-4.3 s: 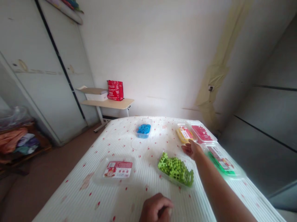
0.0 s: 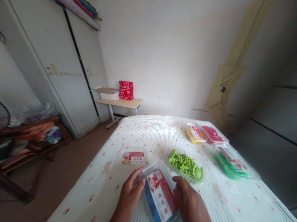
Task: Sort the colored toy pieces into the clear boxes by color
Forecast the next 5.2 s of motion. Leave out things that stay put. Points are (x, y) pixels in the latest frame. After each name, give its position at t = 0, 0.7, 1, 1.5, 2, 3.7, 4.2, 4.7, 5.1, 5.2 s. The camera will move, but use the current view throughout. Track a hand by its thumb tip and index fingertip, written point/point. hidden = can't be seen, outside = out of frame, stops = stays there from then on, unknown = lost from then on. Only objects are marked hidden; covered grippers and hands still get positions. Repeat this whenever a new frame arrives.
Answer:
clear box of blue pieces: (160, 199) (161, 200) (162, 200) (165, 208) (166, 210) hidden hidden hidden (215, 155) (216, 155)
clear lid with red label: (160, 193) (161, 195) (162, 195) (166, 204) (166, 206) hidden hidden hidden (216, 149) (216, 150)
left hand: (145, 177)/(144, 169) (145, 181)/(147, 179) (143, 186)/(145, 184) (155, 173)/(154, 179) (152, 173)/(153, 177) unknown
right hand: (177, 188)/(172, 181) (176, 191)/(179, 192) (178, 191)/(180, 191) (178, 192)/(178, 194) (177, 191)/(179, 195) unknown

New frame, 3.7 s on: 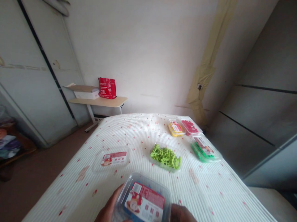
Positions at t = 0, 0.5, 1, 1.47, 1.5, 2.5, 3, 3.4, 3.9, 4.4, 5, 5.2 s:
clear box of blue pieces: hidden hidden hidden (189, 144) (189, 145) (184, 149) stops
clear lid with red label: hidden hidden hidden (189, 139) (190, 141) (184, 146) stops
clear box of lime green pieces: (165, 158) (165, 158) (165, 158) (165, 158) (165, 158) (156, 164) (157, 165) (157, 169) (153, 175) stops
clear lid with red label: (113, 159) (113, 159) (113, 159) (113, 159) (113, 159) (113, 159) (113, 159) (113, 159) (113, 159) (115, 159) (135, 159) (153, 167)

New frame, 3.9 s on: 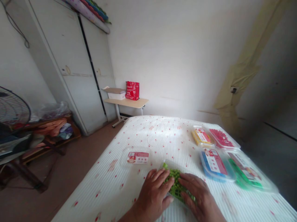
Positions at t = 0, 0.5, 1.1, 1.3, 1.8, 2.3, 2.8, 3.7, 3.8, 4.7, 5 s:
clear box of lime green pieces: (177, 186) (179, 187) (179, 187) (179, 187) (182, 190) (176, 186) (176, 187) (176, 187) (176, 187) (178, 191) (178, 191)
clear lid with red label: (137, 157) (138, 158) (159, 163) (179, 178) (182, 182) (177, 180) (177, 181) (177, 181) (177, 181) (179, 185) (179, 185)
left hand: (170, 198)/(175, 180) (139, 173)/(140, 150) (150, 181)/(157, 152) (169, 202)/(178, 165) (178, 213)/(182, 174) (164, 165)/(163, 160) (163, 171)/(160, 169) (162, 169)/(161, 160) (161, 169)/(162, 155) (160, 171)/(166, 158) (160, 170)/(165, 158)
right hand: (182, 194)/(177, 181) (204, 184)/(201, 172) (208, 181)/(203, 174) (210, 181)/(204, 174) (201, 178)/(197, 175) (199, 184)/(197, 177) (196, 178)/(196, 178) (194, 176)/(198, 182) (194, 176)/(198, 182) (200, 200)/(203, 210) (200, 199)/(203, 208)

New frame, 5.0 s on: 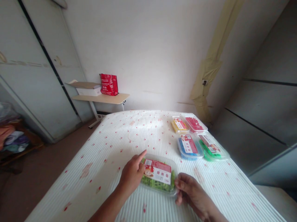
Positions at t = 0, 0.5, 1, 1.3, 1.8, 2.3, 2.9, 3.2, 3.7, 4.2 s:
left hand: (140, 164)/(146, 151) (139, 165)/(144, 151) (138, 166)/(142, 153) (138, 166)/(142, 153) (147, 184)/(140, 155) (146, 187)/(141, 154) (146, 173)/(141, 159) (143, 167)/(140, 165) (140, 163)/(138, 167) (142, 161)/(139, 166)
right hand: (176, 180)/(179, 187) (174, 178)/(179, 186) (173, 190)/(179, 191) (173, 189)/(178, 189) (172, 184)/(177, 185) (171, 184)/(177, 182) (159, 151)/(156, 151) (151, 151)/(154, 155) stops

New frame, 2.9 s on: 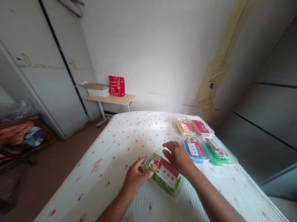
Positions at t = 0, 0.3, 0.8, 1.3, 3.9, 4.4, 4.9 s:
clear box of lime green pieces: (164, 176) (164, 179) (163, 182) stops
clear lid with red label: (164, 171) (164, 174) (163, 176) (163, 178) stops
left hand: (152, 172)/(147, 158) (149, 166)/(146, 164) (147, 162)/(145, 166) (148, 160)/(146, 165) (151, 165)/(148, 163) (152, 184)/(144, 198) (152, 185)/(146, 201)
right hand: (165, 152)/(163, 151) (157, 152)/(160, 155) stops

